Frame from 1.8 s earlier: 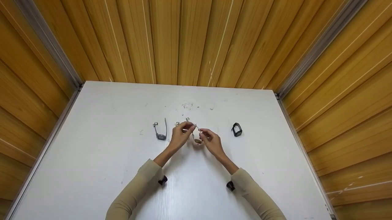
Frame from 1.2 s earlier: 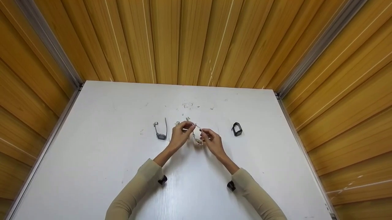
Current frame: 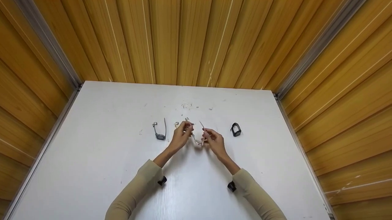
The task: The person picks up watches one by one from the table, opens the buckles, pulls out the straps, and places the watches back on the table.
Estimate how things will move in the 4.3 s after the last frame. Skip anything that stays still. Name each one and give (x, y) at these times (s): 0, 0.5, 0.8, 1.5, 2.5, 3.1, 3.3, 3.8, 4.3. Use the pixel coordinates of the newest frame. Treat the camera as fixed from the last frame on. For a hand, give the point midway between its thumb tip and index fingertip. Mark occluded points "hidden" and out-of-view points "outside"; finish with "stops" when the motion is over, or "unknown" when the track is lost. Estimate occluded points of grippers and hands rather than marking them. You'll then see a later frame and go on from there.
pink wristwatch: (198, 142) (199, 141) (201, 140) (204, 138) (204, 136) stops
right hand: (207, 133) (210, 131) (212, 130) (215, 130) stops

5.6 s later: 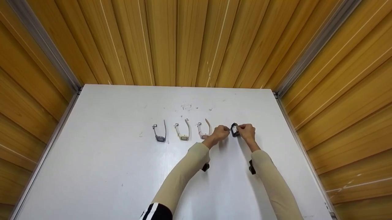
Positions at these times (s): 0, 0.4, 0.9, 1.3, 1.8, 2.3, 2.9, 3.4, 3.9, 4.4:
black wristwatch: (235, 130) (234, 131) (230, 126) (222, 121) (210, 121) (201, 122) (199, 125) stops
left hand: (232, 133) (233, 135) (230, 128) (224, 123) (213, 124) (203, 125) stops
right hand: (241, 129) (241, 130) (237, 125) (229, 120) (218, 121) (208, 124) stops

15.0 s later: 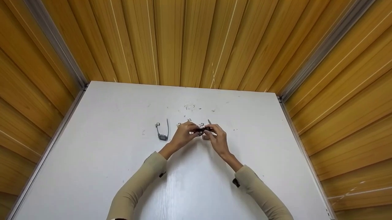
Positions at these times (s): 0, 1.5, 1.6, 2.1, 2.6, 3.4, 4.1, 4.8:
left hand: (203, 133) (203, 134) (203, 134) (203, 134) (203, 132) (202, 130) stops
right hand: (208, 131) (216, 124) (217, 124) (218, 123) (211, 126) (208, 130) (206, 130) (205, 131)

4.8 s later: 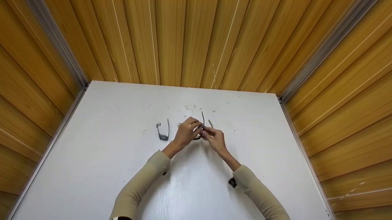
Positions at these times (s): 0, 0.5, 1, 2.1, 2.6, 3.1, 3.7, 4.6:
right hand: (206, 132) (205, 132) (209, 122) (210, 125) (212, 123) (214, 122) (214, 121) (208, 127)

